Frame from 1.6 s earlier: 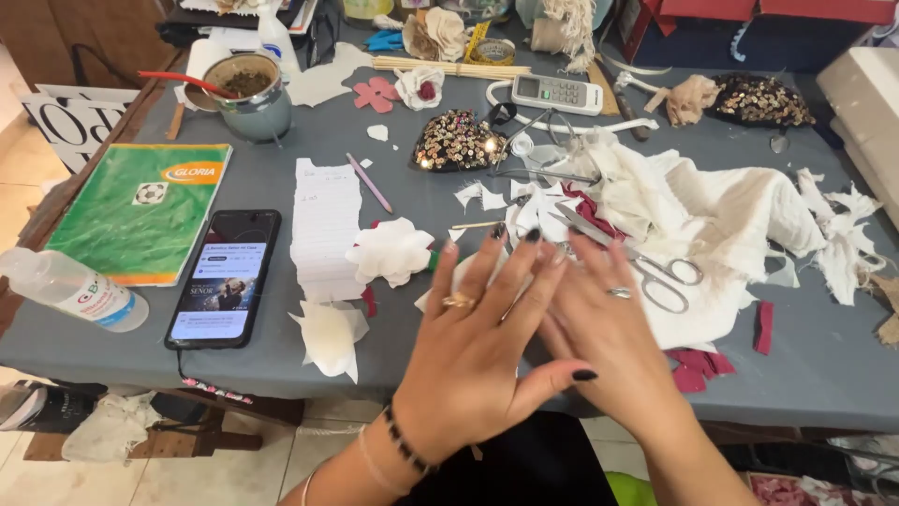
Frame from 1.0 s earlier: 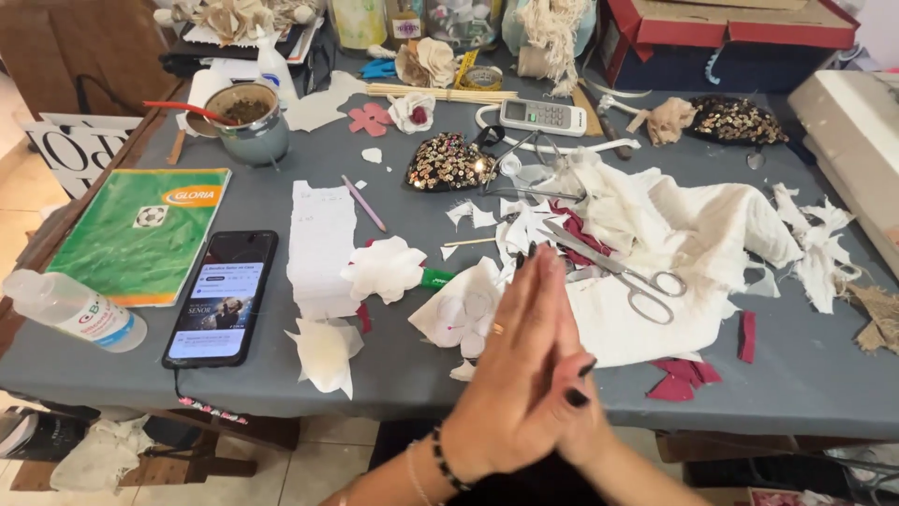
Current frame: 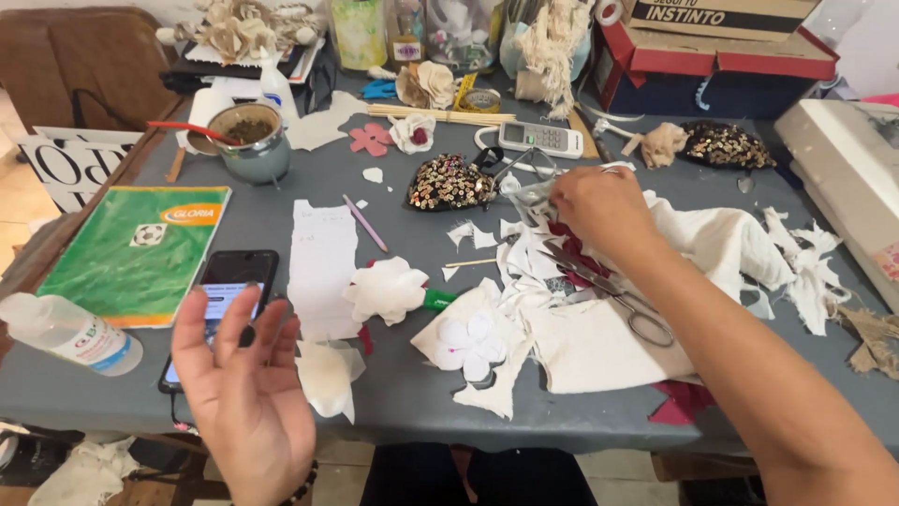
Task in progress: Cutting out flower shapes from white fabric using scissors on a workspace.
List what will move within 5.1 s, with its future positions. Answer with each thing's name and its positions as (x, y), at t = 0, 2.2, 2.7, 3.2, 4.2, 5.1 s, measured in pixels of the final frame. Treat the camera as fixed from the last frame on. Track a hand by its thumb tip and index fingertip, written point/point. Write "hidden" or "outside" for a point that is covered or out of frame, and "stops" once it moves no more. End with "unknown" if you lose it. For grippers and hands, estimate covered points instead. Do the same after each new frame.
white fabric piece with pinned flower template: (469, 339) (469, 339) (469, 339) (469, 339) (470, 300) (539, 186)
sheer white fabric scrap: (534, 201) (558, 270) stops
right hand: (559, 193)/(562, 196) outside unknown

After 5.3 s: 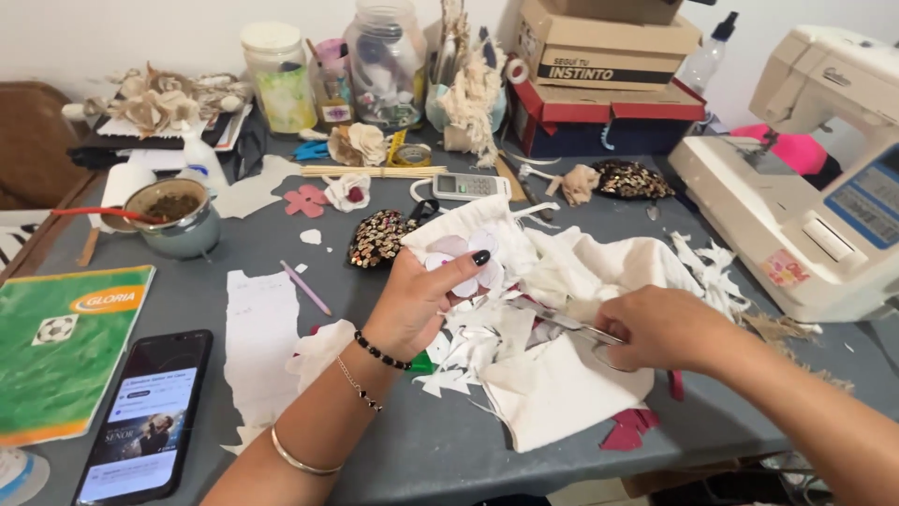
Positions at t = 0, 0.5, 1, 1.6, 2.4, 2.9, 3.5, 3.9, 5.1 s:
metal scissors: (587, 329) (711, 332) (575, 446) (563, 455) (597, 453) (585, 453) (563, 443) (559, 443) (591, 441)
white fabric piece with pinned flower template: (466, 253) (464, 252) (500, 307) (492, 320) (531, 389) (531, 411) (521, 408) (515, 404) (536, 410)
left hand: (477, 262)/(466, 255) (487, 269)/(480, 260) (536, 322)/(536, 330) (528, 327)/(472, 361) (548, 402)/(522, 353) (560, 398)/(567, 380) (553, 400)/(552, 377) (545, 392)/(549, 373) (563, 415)/(563, 414)
right hand: (613, 356)/(606, 337) (692, 397)/(677, 378) outside outside (612, 505)/outside (597, 504)/(564, 501) (556, 504)/(526, 475) (544, 495)/(546, 496) (583, 501)/(580, 492)

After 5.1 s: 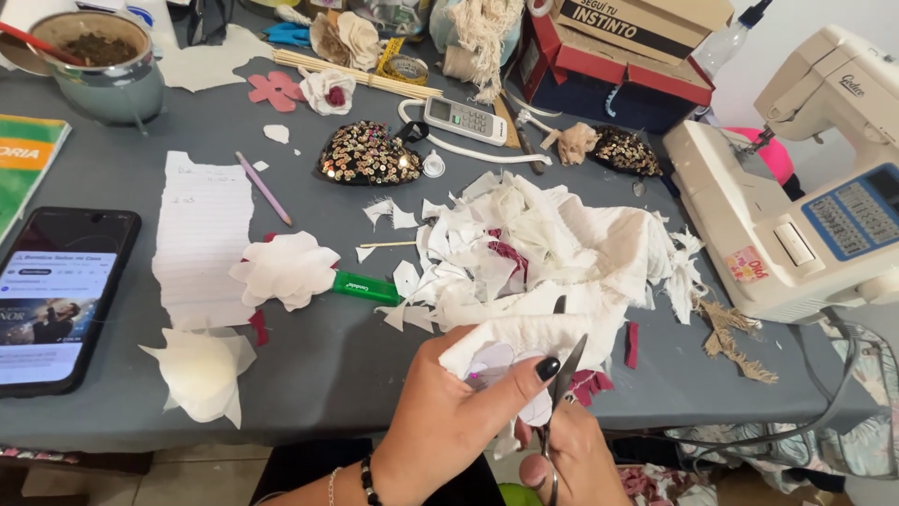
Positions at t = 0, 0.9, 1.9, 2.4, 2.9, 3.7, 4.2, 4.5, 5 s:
metal scissors: (553, 398) (544, 397) (550, 406) (562, 389) (522, 386) (529, 413) (528, 404) stops
white fabric piece with pinned flower template: (508, 360) (490, 341) (511, 347) (500, 324) (472, 313) (487, 314) (496, 323) (500, 326) (503, 327)
left hand: (541, 369)/(539, 368) (523, 350)/(533, 334) (512, 375)/(459, 351) (523, 363)/(475, 350) (499, 338)/(495, 300) (494, 346)/(498, 344) (494, 355)/(485, 365) (493, 356)/(449, 371) (491, 356)/(429, 362)
right hand: (539, 454)/(527, 444) (526, 440)/(543, 443) (546, 447)/(543, 445) (558, 448)/(559, 457) (506, 435)/(514, 462) (517, 455)/(518, 440) (513, 451)/(526, 444) (521, 450)/(529, 450) (516, 450)/(535, 440)

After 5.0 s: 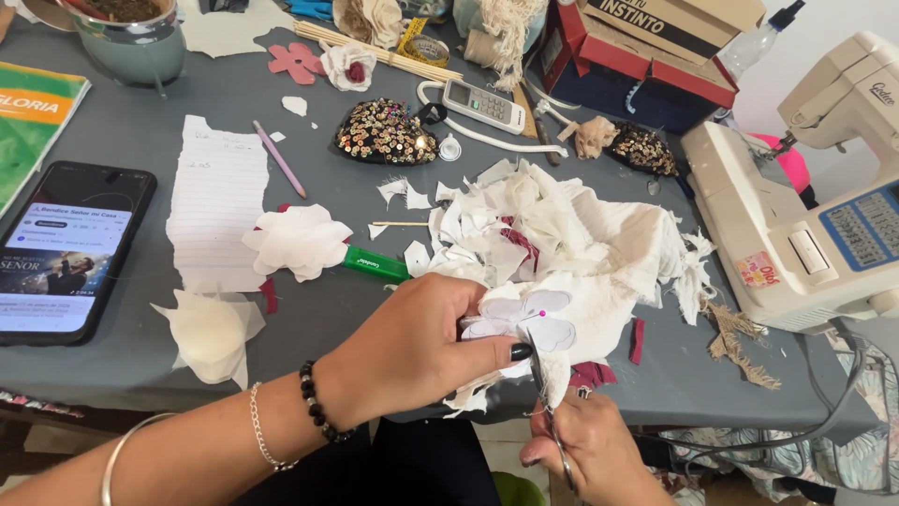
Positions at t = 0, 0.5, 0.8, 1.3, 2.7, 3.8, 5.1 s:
metal scissors: (545, 401) (538, 392) (544, 399) (570, 419) (535, 385) (535, 388) (545, 396)
white fabric piece with pinned flower template: (528, 320) (523, 329) (514, 332) (510, 373) (511, 374) (504, 375) (490, 363)
left hand: (513, 348)/(452, 350) (504, 349)/(451, 353) (518, 363)/(506, 366) (520, 378)/(515, 353) (525, 363)/(527, 347) (520, 360)/(527, 348) (517, 359)/(459, 355)
right hand: (527, 444)/(544, 435) (523, 437)/(538, 429) (522, 450)/(541, 448) (598, 481)/(569, 479) (530, 468)/(499, 462) (525, 453)/(504, 427) (543, 445)/(548, 441)

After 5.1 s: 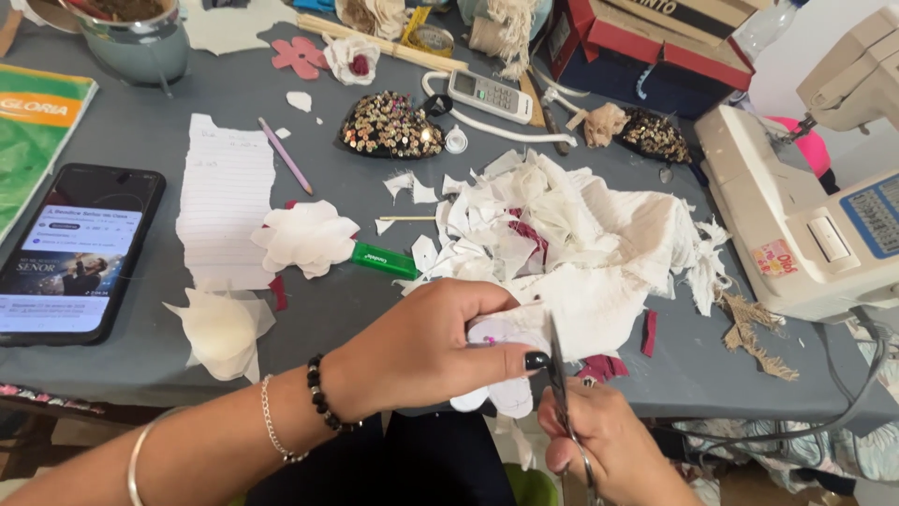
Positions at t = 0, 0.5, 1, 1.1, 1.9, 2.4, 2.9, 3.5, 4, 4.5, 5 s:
metal scissors: (559, 391) (544, 365) (540, 379) (545, 376) (559, 389) (558, 384) (561, 383) (555, 376) (552, 376) (550, 389) (538, 389)
white fabric piece with pinned flower template: (503, 358) (495, 331) (494, 334) (493, 334) (506, 330) (512, 315) (518, 324) (518, 326) (518, 327) (481, 343) (500, 379)
left hand: (530, 355)/(471, 351) (536, 369)/(516, 327) (520, 348)/(528, 362) (516, 347)/(524, 353) (517, 346)/(486, 356) (520, 335)/(475, 343) (513, 351)/(489, 351) (515, 340)/(438, 303) (508, 348)/(436, 307) (504, 372)/(517, 350) (491, 359)/(500, 359)
right hand: (557, 440)/(562, 435) (529, 431)/(507, 462) (530, 434)/(520, 435) (537, 434)/(527, 430) (539, 432)/(553, 434) (548, 437)/(558, 441) (545, 442)/(557, 406) (552, 428)/(564, 409) (540, 425)/(562, 410) (552, 433)/(542, 446) (554, 444)/(535, 448)

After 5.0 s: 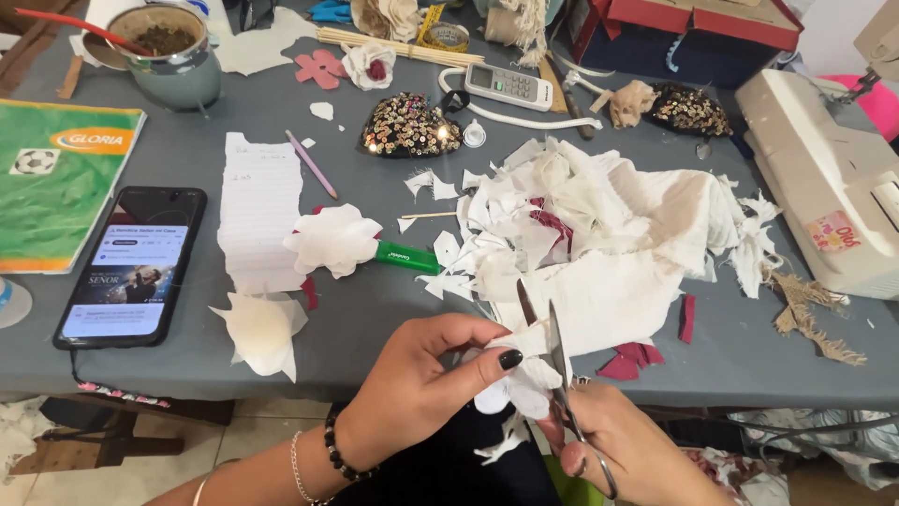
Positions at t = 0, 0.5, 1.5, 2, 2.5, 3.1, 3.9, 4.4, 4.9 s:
metal scissors: (559, 382) (548, 379) (545, 374) (553, 357) (551, 351) (557, 341) (618, 290) (600, 308) (567, 287)
white fabric piece with pinned flower template: (517, 374) (525, 395) (506, 393) (503, 385) (487, 374) (476, 353) (497, 334) (416, 329) (367, 372)
left hand: (506, 354)/(517, 354) (525, 367)/(523, 361) (504, 356)/(505, 363) (513, 341)/(504, 358) (502, 334)/(505, 327) (492, 317)/(492, 313) (490, 351)/(502, 330) (393, 346)/(409, 347) (362, 396)/(360, 404)
right hand: (573, 438)/(561, 442) (552, 443)/(545, 440) (543, 451)/(544, 456) (552, 426)/(558, 425) (547, 418)/(566, 409) (558, 395)/(572, 395) (540, 331)/(535, 330) (557, 364)/(563, 362) (575, 324)/(598, 279)

